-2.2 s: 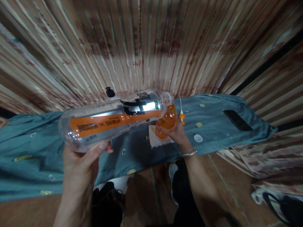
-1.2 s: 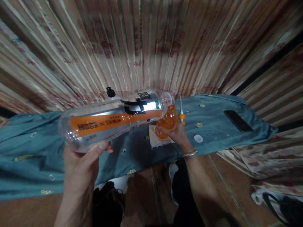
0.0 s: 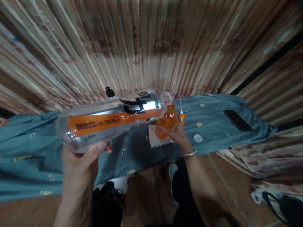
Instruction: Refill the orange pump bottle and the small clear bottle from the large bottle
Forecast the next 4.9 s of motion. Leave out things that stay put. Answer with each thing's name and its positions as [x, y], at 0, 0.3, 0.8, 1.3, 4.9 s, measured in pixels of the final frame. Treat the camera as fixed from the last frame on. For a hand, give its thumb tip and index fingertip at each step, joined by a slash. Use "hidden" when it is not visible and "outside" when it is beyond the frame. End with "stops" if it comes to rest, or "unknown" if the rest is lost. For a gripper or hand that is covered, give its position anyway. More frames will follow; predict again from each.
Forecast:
large clear bottle with orange and silver label: [113, 120] [113, 120] [113, 121] [113, 121] [142, 114]
left hand: [110, 139]/[100, 132] [111, 140]/[101, 130] [110, 140]/[101, 130] [111, 139]/[101, 131] [117, 127]/[127, 125]

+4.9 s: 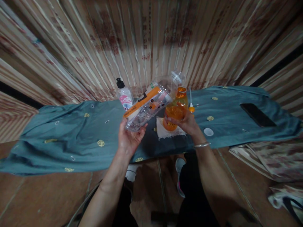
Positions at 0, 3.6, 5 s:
large clear bottle with orange and silver label: [151, 104] [114, 119] [114, 119]
orange pump head with dip tube: [191, 108] [191, 108] [199, 97]
left hand: [126, 116]/[136, 116] [147, 146]/[135, 135] unknown
right hand: [166, 119]/[172, 105] [185, 123]/[181, 125] [200, 102]/[195, 96]

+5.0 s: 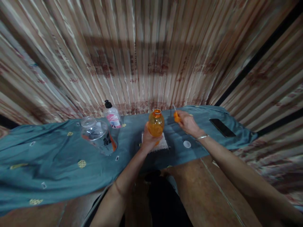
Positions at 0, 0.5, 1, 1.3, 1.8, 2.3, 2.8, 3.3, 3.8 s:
orange pump head with dip tube: [177, 115] [259, 83] [236, 82] [234, 71] [232, 53] [182, 91] [159, 108] [156, 111] [156, 112]
right hand: [178, 119]/[173, 114] [270, 81]/[255, 88] [253, 77]/[240, 88] [243, 62]/[232, 73] [235, 46]/[226, 59] unknown

